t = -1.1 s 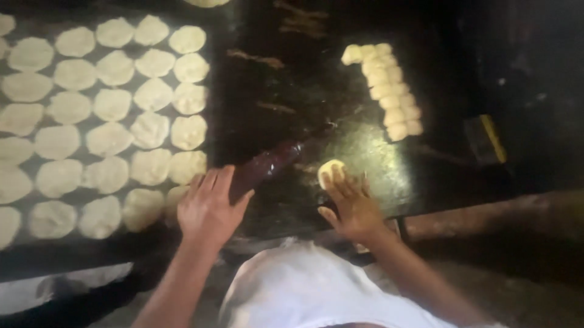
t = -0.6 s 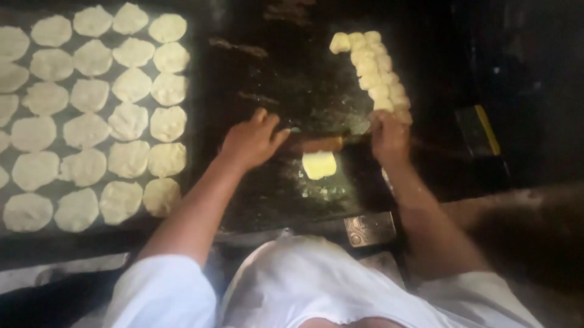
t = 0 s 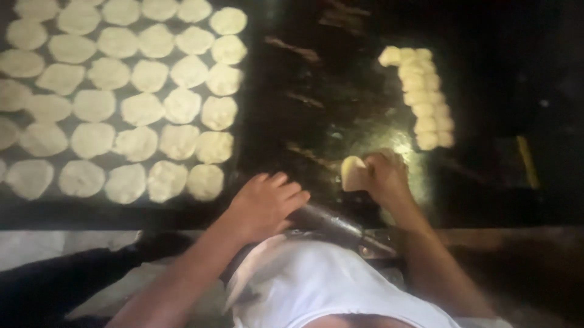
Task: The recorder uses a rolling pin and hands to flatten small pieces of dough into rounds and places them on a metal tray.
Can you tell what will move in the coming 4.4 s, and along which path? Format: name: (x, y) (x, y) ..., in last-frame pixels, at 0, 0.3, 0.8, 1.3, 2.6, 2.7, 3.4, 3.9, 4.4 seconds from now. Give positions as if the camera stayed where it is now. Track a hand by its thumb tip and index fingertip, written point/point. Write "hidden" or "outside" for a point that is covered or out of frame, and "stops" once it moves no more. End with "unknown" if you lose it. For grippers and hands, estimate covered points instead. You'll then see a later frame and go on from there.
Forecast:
dark wooden rolling pin: (315, 219) (281, 214) (290, 220) (362, 148) hidden hidden hidden hidden hidden
small flattened dough piece: (354, 173) (364, 176) (411, 159) (405, 159) (405, 159) (405, 159) hidden hidden hidden
metal tray of dough rounds: (117, 97) (117, 97) (117, 97) (117, 97) (117, 97) (117, 97) (117, 95) (97, 83) (33, 197)
left hand: (289, 227)/(306, 195) (251, 236)/(243, 196) (253, 237)/(251, 198) (461, 280)/(468, 256) (161, 192)/(104, 199) (159, 193)/(102, 199) (150, 207)/(156, 210) (115, 198)/(128, 205) (123, 267)/(127, 271)
right hand: (363, 167)/(366, 163) (375, 171)/(385, 161) (413, 176)/(408, 169) (390, 228)/(389, 204) (381, 149)/(370, 145) (362, 162)/(352, 159) unknown

